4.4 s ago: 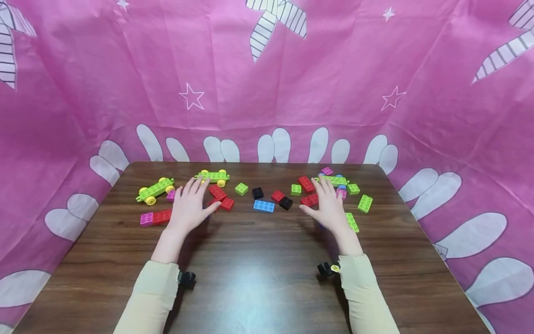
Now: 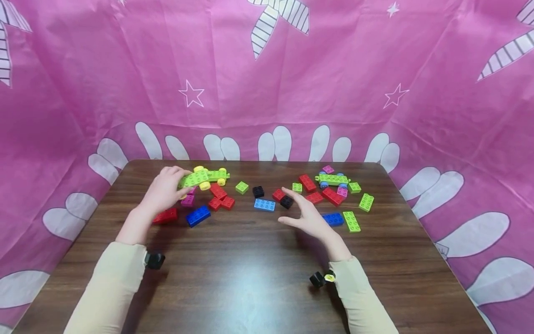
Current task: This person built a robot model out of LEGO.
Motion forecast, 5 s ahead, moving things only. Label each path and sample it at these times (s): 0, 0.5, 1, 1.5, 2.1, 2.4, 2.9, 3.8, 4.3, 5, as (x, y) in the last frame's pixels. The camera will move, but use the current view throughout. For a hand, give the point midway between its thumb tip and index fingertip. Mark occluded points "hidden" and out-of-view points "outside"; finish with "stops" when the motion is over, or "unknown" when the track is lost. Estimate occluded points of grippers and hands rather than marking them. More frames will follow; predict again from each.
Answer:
lime green toy car base with yellow wheels: (193, 180) (227, 201) (249, 220) (257, 236) (258, 245) (259, 245) (255, 244) stops
left hand: (193, 181) (230, 203) (254, 224) (261, 240) (261, 248) (261, 249) (256, 238) (246, 241) (246, 238) (249, 237)
right hand: (286, 204) (282, 209) (277, 218) (274, 236) (274, 249) (274, 250) (274, 252) (267, 244) (263, 246) (261, 245)

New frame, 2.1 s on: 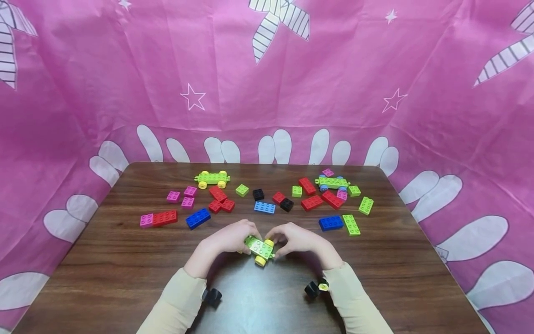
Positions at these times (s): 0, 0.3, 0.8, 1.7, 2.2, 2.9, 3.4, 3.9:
left hand: (261, 251) (262, 251) (256, 240) (246, 244) (247, 241) (250, 239) (250, 238) (254, 241)
right hand: (274, 251) (274, 253) (274, 254) (267, 247) (263, 249) stops

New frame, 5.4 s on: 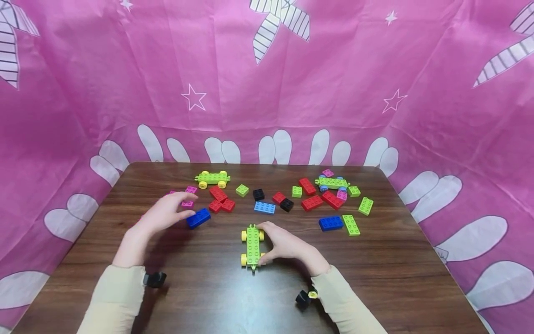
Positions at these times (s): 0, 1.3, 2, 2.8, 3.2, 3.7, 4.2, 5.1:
small pink square brick: hidden (148, 220) (143, 215) (208, 207) (236, 216) (248, 229) (252, 234) (252, 234)
left hand: (198, 207) (151, 222) (146, 218) (213, 210) (242, 221) (256, 234) (259, 240) (259, 239)

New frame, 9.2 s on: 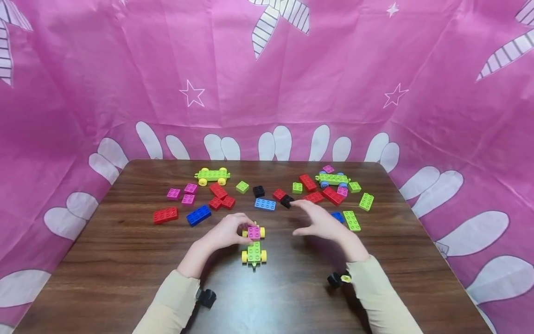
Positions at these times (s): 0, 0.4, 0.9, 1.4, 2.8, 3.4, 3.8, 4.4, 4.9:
long lime green flat brick: (351, 221) (351, 221) (351, 221) (351, 220) (321, 205) (285, 206) (270, 213) (257, 227) (254, 230)
right hand: (298, 219) (339, 214) (359, 219) (358, 220) (325, 205) (288, 207) (272, 215) (257, 230) (255, 234)

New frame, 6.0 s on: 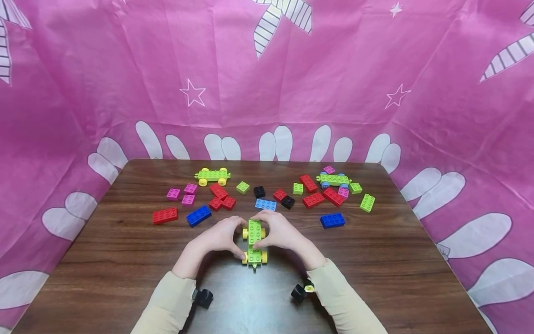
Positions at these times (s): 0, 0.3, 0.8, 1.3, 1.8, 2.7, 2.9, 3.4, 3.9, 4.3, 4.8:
right hand: (255, 236) (255, 235) (255, 236) (254, 236) (254, 236) (255, 235) (255, 236) (255, 237) (260, 227) (281, 201) (288, 190)

